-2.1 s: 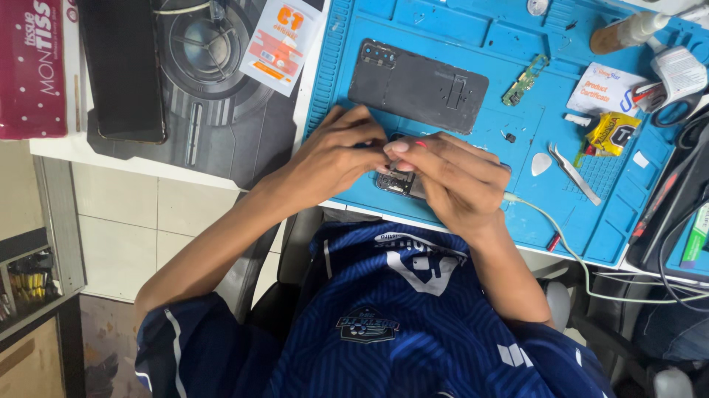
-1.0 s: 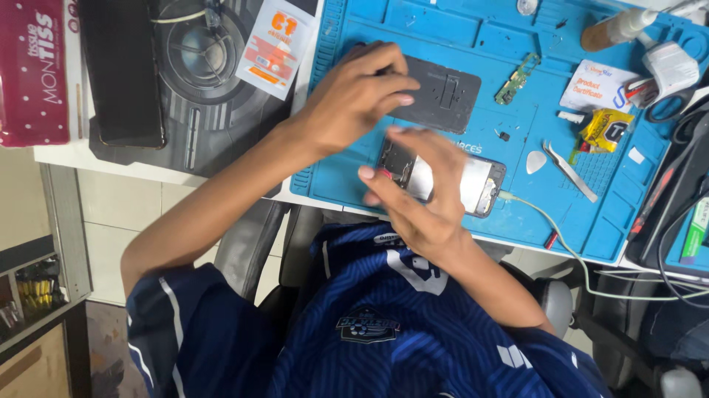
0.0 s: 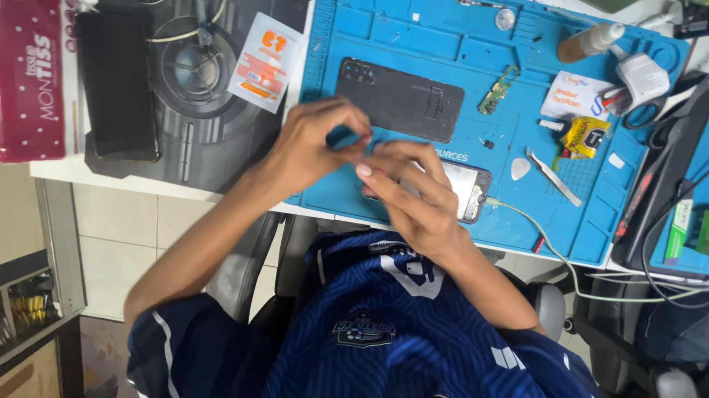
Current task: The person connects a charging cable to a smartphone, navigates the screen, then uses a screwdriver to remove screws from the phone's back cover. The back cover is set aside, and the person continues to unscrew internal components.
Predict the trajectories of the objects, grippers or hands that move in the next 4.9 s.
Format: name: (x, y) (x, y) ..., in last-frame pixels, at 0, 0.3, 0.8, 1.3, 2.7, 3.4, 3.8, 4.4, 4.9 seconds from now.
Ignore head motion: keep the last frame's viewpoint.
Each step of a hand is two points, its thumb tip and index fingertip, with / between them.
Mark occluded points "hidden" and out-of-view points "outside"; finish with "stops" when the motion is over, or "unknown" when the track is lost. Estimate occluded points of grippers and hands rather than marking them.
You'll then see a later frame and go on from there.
gray precision screwdriver with red cap: (385, 180) (390, 178) (400, 172) (392, 171) (378, 196) (361, 213) (480, 173) (491, 168) (457, 174)
left hand: (365, 147)/(358, 132) (362, 176)/(357, 144) (364, 177)/(360, 140) (366, 184)/(361, 155) (409, 111)/(407, 101) (412, 109)/(411, 106) (410, 150)/(412, 127) (420, 166)/(419, 140) (404, 175)/(400, 154)
right hand: (363, 189)/(358, 169) (395, 174)/(395, 168) (410, 166)/(422, 151) (400, 163)/(398, 148) (360, 220)/(357, 204) (337, 225)/(335, 212) (489, 179)/(534, 165) (504, 176)/(564, 158) (471, 170)/(504, 164)

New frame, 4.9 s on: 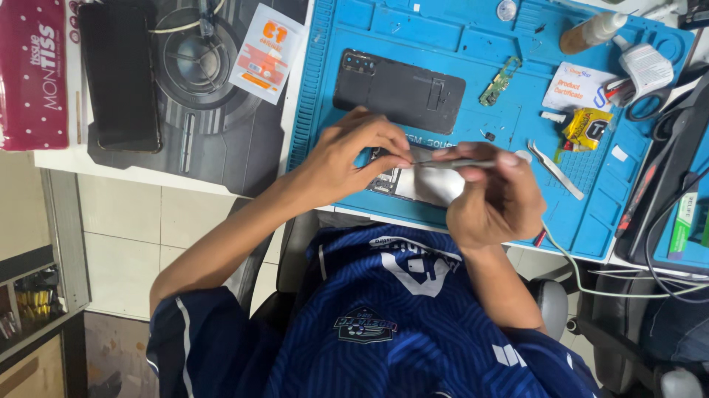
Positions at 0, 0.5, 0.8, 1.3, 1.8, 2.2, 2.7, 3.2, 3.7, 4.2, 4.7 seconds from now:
gray precision screwdriver with red cap: (460, 164) (410, 174) (407, 177) (396, 191) (390, 197) (389, 190) (392, 182) (443, 167) (438, 169) (424, 169) (397, 180)
left hand: (407, 168)/(402, 147) (384, 183)/(386, 173) (382, 185)/(383, 175) (383, 154)/(382, 144) (435, 106)/(430, 101) (432, 99)/(432, 96) (427, 108)/(418, 102) (380, 165)/(362, 145) (379, 168)/(360, 152) (383, 176)/(366, 164) (380, 180)/(376, 172)
right hand: (474, 160)/(507, 151) (394, 183)/(398, 172) (394, 182)/(396, 176) (377, 214)/(380, 197) (367, 212)/(366, 203) (375, 214)/(373, 198) (392, 199)/(390, 184) (458, 167)/(495, 145) (450, 169)/(484, 151) (416, 173)/(448, 151) (393, 182)/(405, 162)

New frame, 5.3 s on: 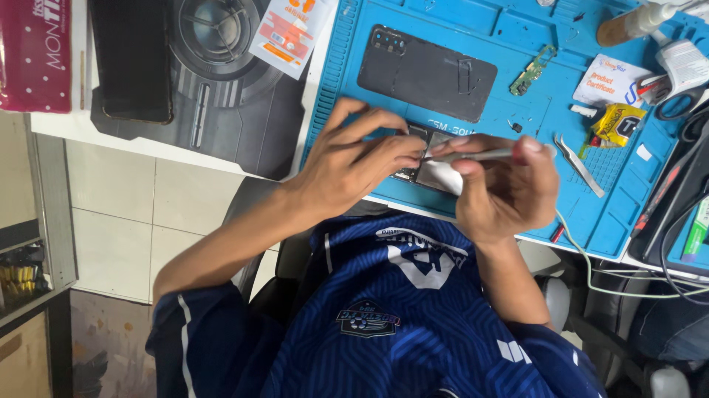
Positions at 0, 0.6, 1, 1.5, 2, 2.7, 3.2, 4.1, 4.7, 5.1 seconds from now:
gray precision screwdriver with red cap: (476, 156) (538, 169) (577, 163) (606, 164) (637, 176) (630, 175) (634, 171) (631, 159) (565, 155) (541, 154)
left hand: (417, 172)/(417, 146) (452, 148)/(465, 99) (494, 161)/(514, 122) (512, 160)/(549, 121) (497, 157)/(508, 147) (510, 155)/(507, 146) (533, 153)/(532, 141) (525, 153)/(521, 143) (505, 159)/(499, 155) (486, 156)/(487, 154)
right hand: (464, 160)/(527, 140) (522, 165)/(606, 170) (566, 160)/(655, 152) (594, 166)/(686, 158) (623, 178)/outside (611, 176)/outside (620, 170)/outside (613, 154)/outside (553, 151)/(616, 131) (536, 153)/(581, 131)

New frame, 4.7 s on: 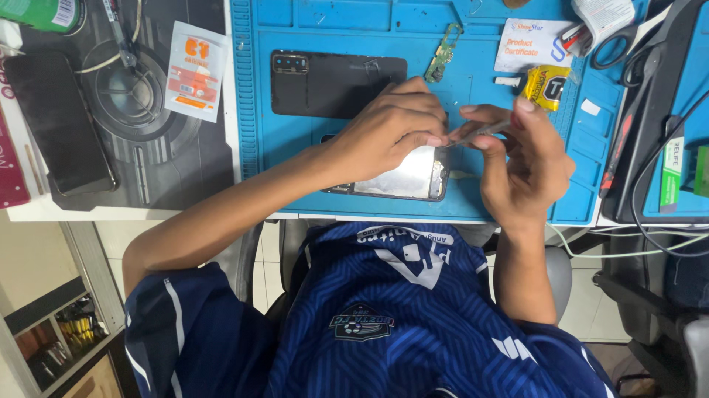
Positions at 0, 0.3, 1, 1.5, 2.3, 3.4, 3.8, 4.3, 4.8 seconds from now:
gray precision screwdriver with red cap: (485, 130) (466, 134) (461, 134) (461, 136) (448, 142) (461, 148) (456, 150) (492, 136) (496, 137)
left hand: (442, 145)/(438, 142) (432, 145)/(433, 142) (428, 143)/(429, 143) (429, 145)/(428, 145) (429, 146)/(435, 146) (389, 95)/(383, 89) (383, 93)/(380, 92) (438, 140)/(429, 110) (441, 140)/(436, 114)
right hand: (480, 127)/(519, 96) (469, 132)/(489, 103) (467, 134)/(482, 108) (463, 134)/(481, 110) (452, 142)/(462, 126) (458, 151)/(469, 131) (470, 146)/(465, 137) (503, 130)/(532, 102) (514, 134)/(553, 115)

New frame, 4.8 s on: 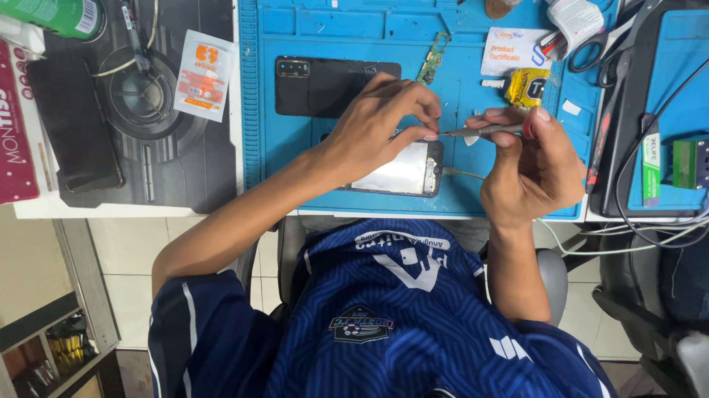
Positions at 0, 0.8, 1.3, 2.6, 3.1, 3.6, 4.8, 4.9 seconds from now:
gray precision screwdriver with red cap: (485, 130) (466, 130) (463, 131) (458, 144) (464, 134) (469, 135) (499, 154) (500, 156)
left hand: (435, 138)/(430, 113) (436, 140)/(438, 113) (426, 154)/(426, 147) (417, 144)/(410, 135) (422, 159)/(410, 121) (430, 164)/(427, 121) (444, 164)/(448, 134) (445, 164)/(450, 136)
right hand: (502, 127)/(536, 106) (463, 128)/(493, 92) (462, 132)/(485, 100) (460, 145)/(471, 127) (458, 134)/(481, 114) (451, 136)/(478, 115) (515, 153)/(549, 133) (517, 152)/(551, 132)

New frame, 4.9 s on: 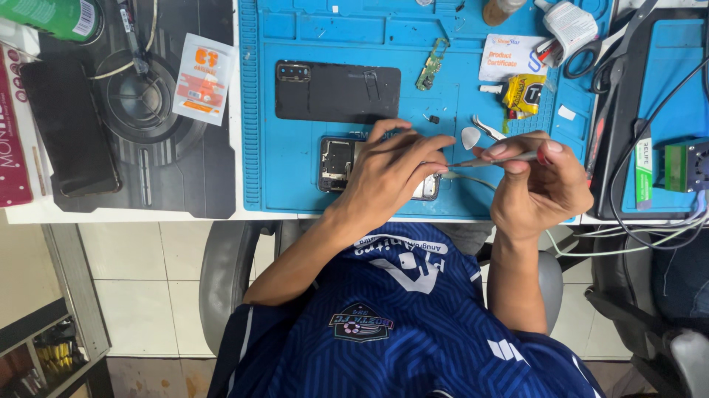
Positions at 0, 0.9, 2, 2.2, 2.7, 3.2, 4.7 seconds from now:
gray precision screwdriver with red cap: (498, 159) (464, 151) (451, 165) (459, 160) (474, 151) (507, 153) (502, 174)
left hand: (443, 167)/(449, 139) (395, 116)/(400, 86) (385, 91)/(384, 84) (387, 89)/(382, 86) (415, 136)/(415, 128) (438, 171)/(442, 162) (446, 180)/(444, 173)
right hand: (515, 155)/(549, 135) (464, 149)/(479, 123) (456, 164)/(462, 145) (461, 156)/(473, 137) (468, 149)/(505, 120) (509, 150)/(565, 132) (506, 172)/(556, 158)

